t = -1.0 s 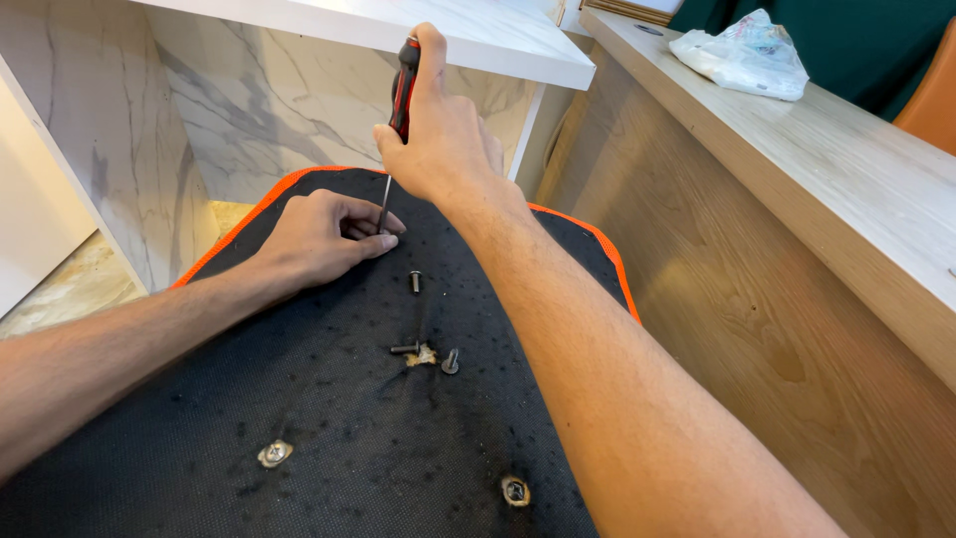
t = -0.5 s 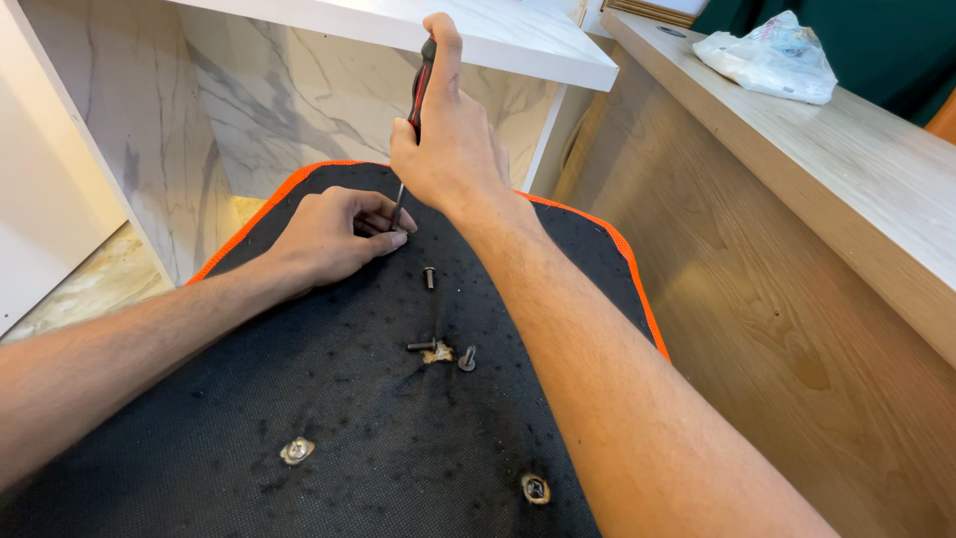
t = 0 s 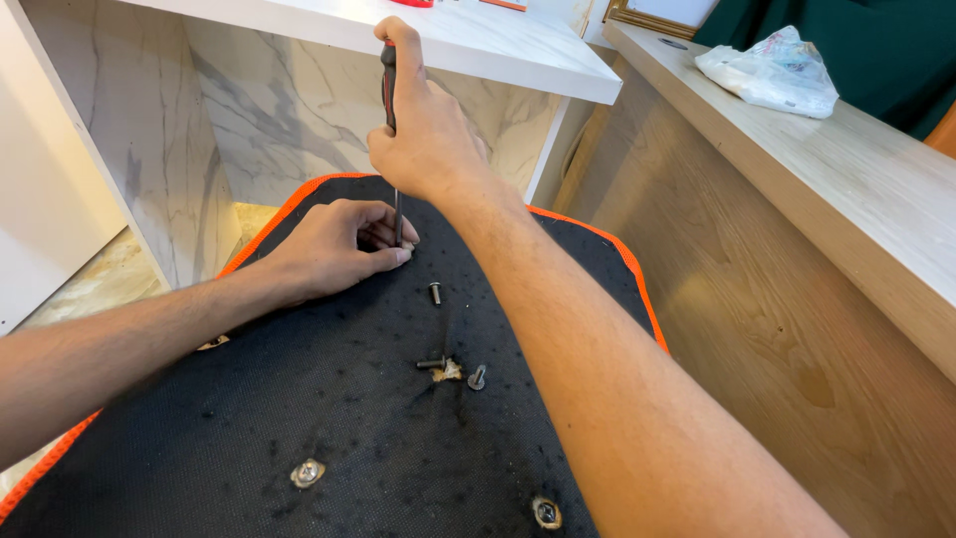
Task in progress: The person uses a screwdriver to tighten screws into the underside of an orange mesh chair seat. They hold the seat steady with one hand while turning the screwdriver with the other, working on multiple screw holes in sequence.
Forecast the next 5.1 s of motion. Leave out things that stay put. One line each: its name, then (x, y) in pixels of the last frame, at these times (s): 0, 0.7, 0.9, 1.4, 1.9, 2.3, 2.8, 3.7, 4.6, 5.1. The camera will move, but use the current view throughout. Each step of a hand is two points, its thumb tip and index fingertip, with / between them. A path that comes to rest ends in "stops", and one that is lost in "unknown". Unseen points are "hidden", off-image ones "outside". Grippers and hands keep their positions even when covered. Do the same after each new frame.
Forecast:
red and black screwdriver: (393, 138) (415, 132) (415, 134) (412, 136) (429, 138) (420, 132) (420, 138) (422, 137) (522, 177) (590, 343)
small metal screw: (400, 248) (398, 241) (398, 242) (395, 245) (400, 241) (399, 241) (400, 244) (398, 243) (363, 277) (363, 298)
left hand: (405, 254)/(407, 244) (405, 250)/(404, 239) (403, 251)/(403, 241) (401, 248)/(403, 238) (404, 249)/(404, 240) (404, 250)/(403, 242) (400, 251)/(402, 245) (403, 250)/(397, 245) (374, 279)/(371, 252) (365, 283)/(364, 257)
right hand: (384, 135)/(383, 25) (416, 135)/(423, 27) (403, 140)/(425, 34) (402, 132)/(414, 21) (412, 133)/(450, 34) (410, 134)/(440, 31) (405, 135)/(434, 27) (407, 138)/(441, 24) (524, 121)/(595, 95) (564, 313)/(591, 286)

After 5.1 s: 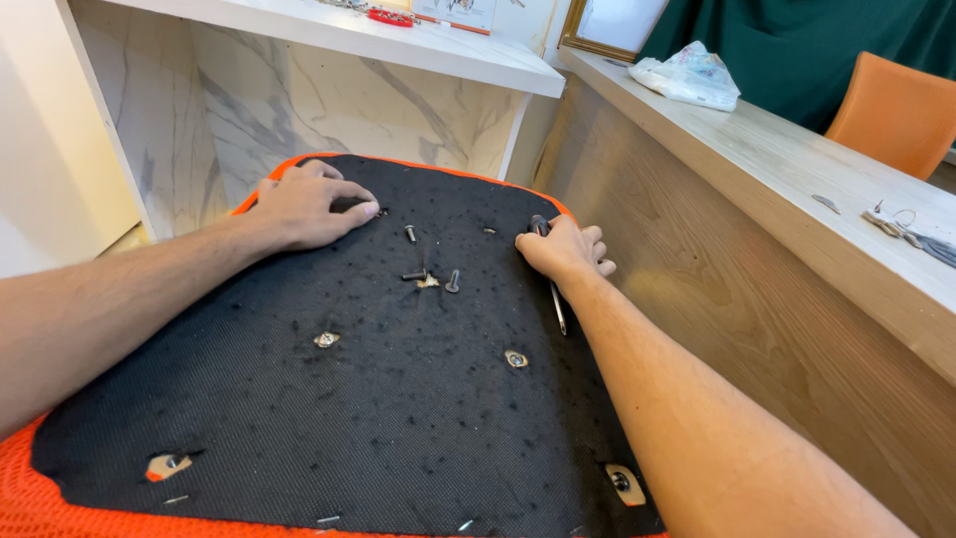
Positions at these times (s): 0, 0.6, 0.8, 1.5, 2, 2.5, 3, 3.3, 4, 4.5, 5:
red and black screwdriver: (550, 273) (587, 289) (591, 296) (579, 274) (446, 184) (430, 127) (414, 105) (406, 87) (428, 102) (389, 98) (379, 116)
orange mesh chair seat with black underside: (411, 311) (403, 322) (401, 326) (401, 333) stops
small metal screw: (381, 214) (381, 214) (381, 214) (381, 214) (362, 236) (361, 211) (368, 202) (373, 194) (375, 195) (372, 200) (366, 210)
left hand: (371, 216)/(369, 205) (308, 206)/(256, 226) (293, 200)/(244, 228) (341, 232)/(340, 196) (374, 233)/(369, 213) (369, 227)/(364, 204) (373, 216)/(368, 193) (374, 211)/(371, 185) (372, 207)/(373, 178) (368, 211)/(370, 182) (372, 221)/(359, 203)
right hand: (527, 247)/(549, 231) (562, 262)/(571, 287) (566, 267)/(570, 290) (562, 219)/(570, 224) (489, 150)/(482, 144) (432, 90)/(460, 77) (407, 63)/(440, 43) (392, 50)/(432, 13) (420, 72)/outside (387, 83)/outside (369, 101)/(393, 19)

